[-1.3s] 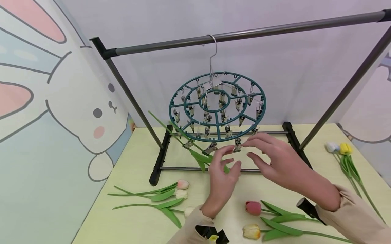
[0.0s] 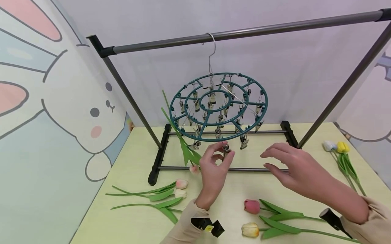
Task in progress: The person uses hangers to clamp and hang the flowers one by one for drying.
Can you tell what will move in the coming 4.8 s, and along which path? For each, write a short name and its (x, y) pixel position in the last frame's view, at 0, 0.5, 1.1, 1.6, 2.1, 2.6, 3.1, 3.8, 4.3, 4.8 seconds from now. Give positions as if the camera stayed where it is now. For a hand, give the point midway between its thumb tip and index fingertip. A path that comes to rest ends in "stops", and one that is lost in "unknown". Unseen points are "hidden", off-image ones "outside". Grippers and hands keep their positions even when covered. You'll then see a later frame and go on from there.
deep pink tulip: (287, 215) (287, 215) (287, 215) (287, 215) (287, 215) (287, 215) (287, 215) (285, 214) (285, 208) (284, 203)
right hand: (266, 166) (273, 173) (279, 180) (286, 189) (294, 200) (303, 211) (317, 222) (329, 221) (329, 214) (328, 210)

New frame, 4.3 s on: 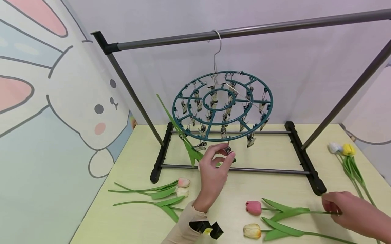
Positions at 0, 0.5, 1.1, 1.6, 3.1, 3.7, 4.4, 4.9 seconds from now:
deep pink tulip: (292, 211) (292, 207) (290, 199) (287, 191) (265, 174) (253, 173) (244, 179) (240, 177)
left hand: (233, 151) (232, 152) (232, 151) (230, 150) (228, 152) (243, 162) (257, 173) (250, 170)
right hand: (334, 217) (334, 214) (330, 205) (330, 197) (292, 174) (279, 172) (260, 171) unknown

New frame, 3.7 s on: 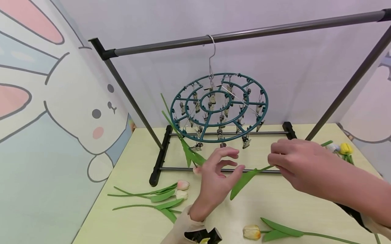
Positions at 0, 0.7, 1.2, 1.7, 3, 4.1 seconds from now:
deep pink tulip: (254, 173) (246, 179) (242, 176) (236, 179) (219, 171) (213, 169)
left hand: (243, 162) (257, 172) (250, 169) (239, 168) (217, 162) (211, 160)
right hand: (278, 170) (259, 170) unknown

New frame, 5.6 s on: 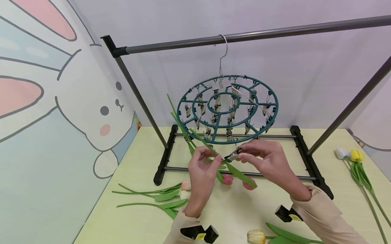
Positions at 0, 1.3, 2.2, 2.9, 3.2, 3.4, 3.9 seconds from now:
left hand: (219, 156) (219, 157) (226, 161) (241, 162) (246, 160) (248, 157) (249, 151)
right hand: (240, 155) (237, 154) (244, 155) (259, 157) (268, 159) (273, 163) (283, 171)

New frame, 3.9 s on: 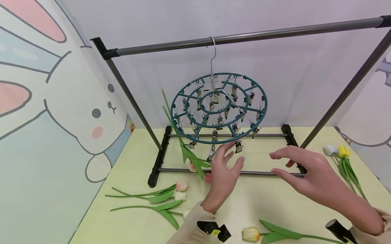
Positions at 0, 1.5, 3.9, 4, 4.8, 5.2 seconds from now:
pale yellow tulip: (291, 235) (291, 235) (298, 231) (297, 230) (293, 221) (290, 207)
right hand: (274, 168) (303, 201) (331, 235) unknown

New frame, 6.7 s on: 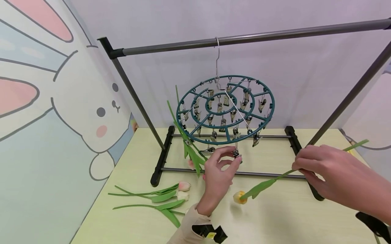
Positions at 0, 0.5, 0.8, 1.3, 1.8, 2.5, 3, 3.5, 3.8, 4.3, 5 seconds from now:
round teal clip hanger: (225, 109) (225, 109) (225, 109) (223, 109) (220, 109) stops
pale yellow tulip: (272, 181) (264, 176) (260, 172) (251, 171) (240, 172) (242, 165) (233, 163) (229, 165) (228, 167) (225, 166) (223, 166)
left hand: (240, 155) (239, 155) (238, 156) (236, 157) (236, 159) (247, 164) (240, 162) (235, 162) (234, 162) (230, 162) (227, 160)
right hand: (303, 176) (292, 169) (286, 164) (274, 163) (258, 164) (249, 165) (241, 164) (244, 156) (249, 156) (239, 150) (237, 154)

